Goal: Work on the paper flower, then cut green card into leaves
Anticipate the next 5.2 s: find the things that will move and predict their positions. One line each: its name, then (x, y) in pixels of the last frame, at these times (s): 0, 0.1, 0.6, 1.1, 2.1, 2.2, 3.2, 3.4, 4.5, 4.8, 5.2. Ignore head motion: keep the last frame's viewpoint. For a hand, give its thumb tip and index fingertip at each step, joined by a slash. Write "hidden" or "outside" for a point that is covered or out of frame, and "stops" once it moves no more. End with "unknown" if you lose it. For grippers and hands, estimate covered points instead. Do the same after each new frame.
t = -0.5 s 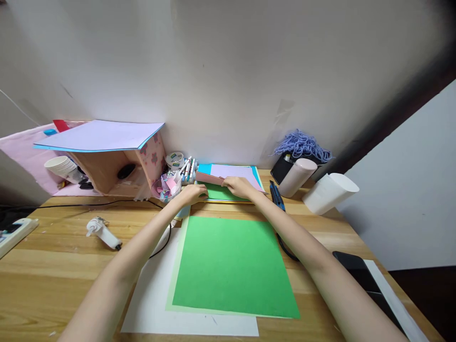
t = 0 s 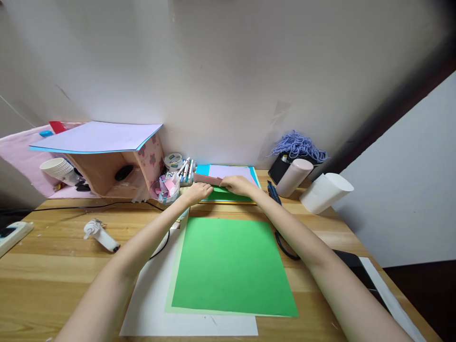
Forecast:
bright green card sheet: (222, 194) (226, 194) (228, 220) (231, 270) (227, 265) stops
right hand: (227, 186)/(220, 188) (228, 183)/(221, 186) (230, 182)/(220, 184) (224, 200)/(223, 193) (223, 197)/(219, 195) (223, 198)/(220, 195) (229, 187)/(222, 183) (229, 190)/(219, 184) (224, 190)/(223, 191) (225, 191)/(223, 193) (225, 185)/(223, 186)

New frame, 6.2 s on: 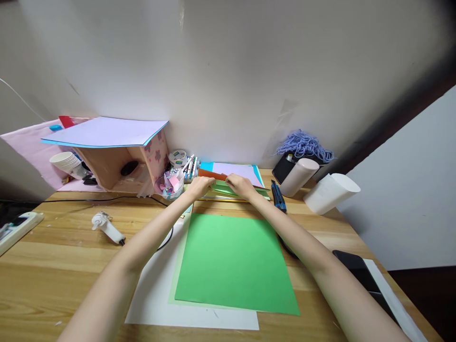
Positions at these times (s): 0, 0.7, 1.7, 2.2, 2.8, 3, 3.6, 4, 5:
bright green card sheet: (233, 259) (233, 259) (233, 259) (251, 261) (245, 215) hidden hidden hidden hidden
pale green card sheet: (222, 191) (228, 192) (239, 287) (251, 298) (234, 258) (237, 250) (237, 232) (239, 247) (232, 253)
stack of coloured paper: (231, 175) (230, 174) (203, 185) stops
left hand: (209, 186)/(214, 185) (216, 190)/(216, 191) (207, 294)/(210, 278) (207, 261)/(205, 251) (180, 228)/(181, 212) (199, 229)/(197, 215) (201, 227)/(203, 221) (199, 228)/(197, 231) (195, 230)/(192, 234)
right hand: (228, 183)/(226, 183) (232, 185)/(222, 182) (272, 226)/(266, 221) (293, 255)/(283, 243) (284, 224)/(278, 210) (274, 231)/(269, 218) (270, 232)/(266, 225) (268, 221)/(271, 207) (280, 183)/(275, 188)

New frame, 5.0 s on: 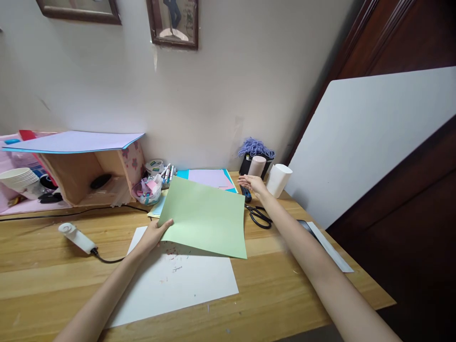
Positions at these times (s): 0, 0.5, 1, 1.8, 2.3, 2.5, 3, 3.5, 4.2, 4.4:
pale green card sheet: (204, 217) (207, 224) (201, 226) (212, 205) (215, 205) (216, 205) (216, 207) (218, 206) (217, 211) (218, 210)
pale green card sheet: hidden hidden hidden hidden hidden hidden (187, 210) (186, 207) (183, 201) hidden
left hand: (174, 220)/(172, 228) (177, 226)/(178, 231) (177, 226)/(179, 229) (188, 217)/(193, 221) (197, 216)/(197, 221) (193, 212)/(195, 218) (190, 213)/(187, 211) (186, 210)/(185, 210) (186, 211)/(182, 204) (186, 211)/(180, 205)
right hand: (241, 175)/(238, 179) (145, 144)/(140, 149) (139, 189)/(138, 191) (231, 205)/(229, 207) (237, 207)/(236, 207) stops

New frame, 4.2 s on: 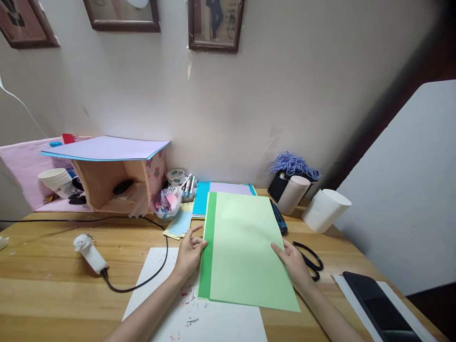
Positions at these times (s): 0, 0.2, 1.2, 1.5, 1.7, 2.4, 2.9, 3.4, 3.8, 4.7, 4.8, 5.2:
bright green card sheet: (209, 247) (209, 246) (206, 258) (206, 260) (205, 261) (211, 254) (214, 292) (209, 301) (218, 280) (238, 202) stops
bright green card sheet: hidden hidden (244, 314) (245, 317) (248, 320) hidden hidden hidden (264, 246) (250, 181) (250, 182) (245, 187)
pale green card sheet: (249, 248) (251, 246) (250, 257) (251, 258) (253, 260) (286, 252) (254, 174) (231, 194) (197, 199) stops
pale green card sheet: (205, 223) hidden hidden hidden hidden hidden (213, 185) hidden hidden hidden hidden hidden
left hand: (209, 239)/(203, 226) (209, 239)/(201, 227) (211, 236)/(208, 242) (214, 239)/(215, 239) (207, 238)/(208, 233) (194, 237)/(190, 226) (196, 271)/(197, 254) (199, 265)/(198, 248) (208, 246)/(211, 227) (176, 267)/(180, 261) (167, 266)/(171, 261) (132, 284)/(136, 283)
right hand: (272, 243)/(268, 236) (273, 243)/(270, 236) (273, 245)/(265, 245) (272, 246)/(265, 246) (272, 247)/(266, 248) (299, 237)/(297, 227) (270, 182)/(270, 179) (227, 197)/(226, 196) (258, 244)/(256, 240) (265, 200)/(265, 200) stops

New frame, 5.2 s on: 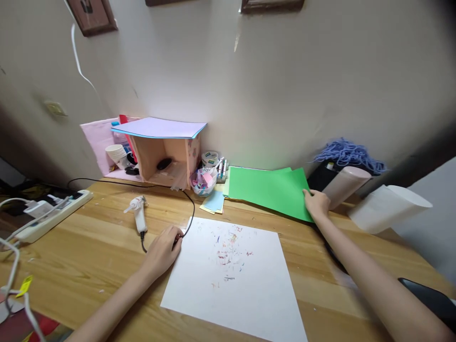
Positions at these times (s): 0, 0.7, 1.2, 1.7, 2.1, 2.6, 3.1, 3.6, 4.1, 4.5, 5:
bright green card sheet: (271, 190) (314, 197) (283, 245) (260, 252) (264, 259) (269, 262) (270, 265) (318, 274) stops
bright green card sheet: (281, 173) (265, 184) stops
black smartphone: (430, 299) (430, 299) (430, 299) (430, 299) (430, 299) (430, 299) (430, 299) (430, 299) outside outside outside
left hand: (180, 238)/(183, 239) (209, 231)/(208, 221) (243, 224)/(246, 224) (241, 220)/(253, 224) (251, 233)/(254, 236) (255, 227)/(254, 234) (257, 229)/(255, 234) (308, 236)/(297, 242) (306, 239)/(296, 244) (307, 239)/(298, 239) (308, 239)/(298, 240)
right hand: (304, 190)/(304, 192) (373, 206)/(375, 223) (329, 228)/(310, 226) (272, 280)/(258, 249) (281, 239)/(279, 225) (283, 239)/(276, 235) (354, 258)/(362, 250) (441, 321)/outside (446, 324)/outside outside outside

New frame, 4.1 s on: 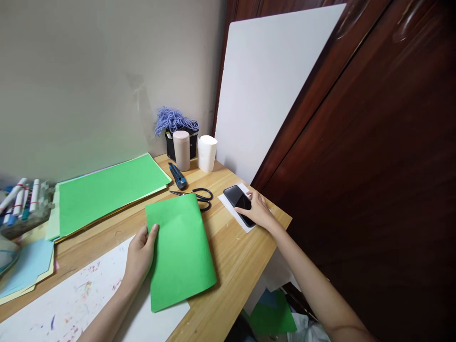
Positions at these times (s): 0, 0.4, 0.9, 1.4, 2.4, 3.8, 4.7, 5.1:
bright green card sheet: (180, 249) (180, 250) (180, 250) (180, 250) (180, 249) (177, 251) (113, 307) (108, 313)
black smartphone: (240, 204) (245, 207) (245, 207) (243, 206) (246, 206) (244, 206) (222, 216) (222, 216)
left hand: (160, 227)/(160, 236) (160, 227)/(163, 227) (160, 227)/(162, 228) (160, 226)/(162, 227) (159, 226)/(161, 228) (152, 230)/(156, 233) unknown
right hand: (238, 208)/(247, 195) (250, 209)/(259, 208) (248, 214)/(258, 208) (259, 225)/(256, 208) (258, 199)/(247, 196) (235, 218)/(237, 203) (120, 258)/(122, 257) (122, 257)/(123, 254)

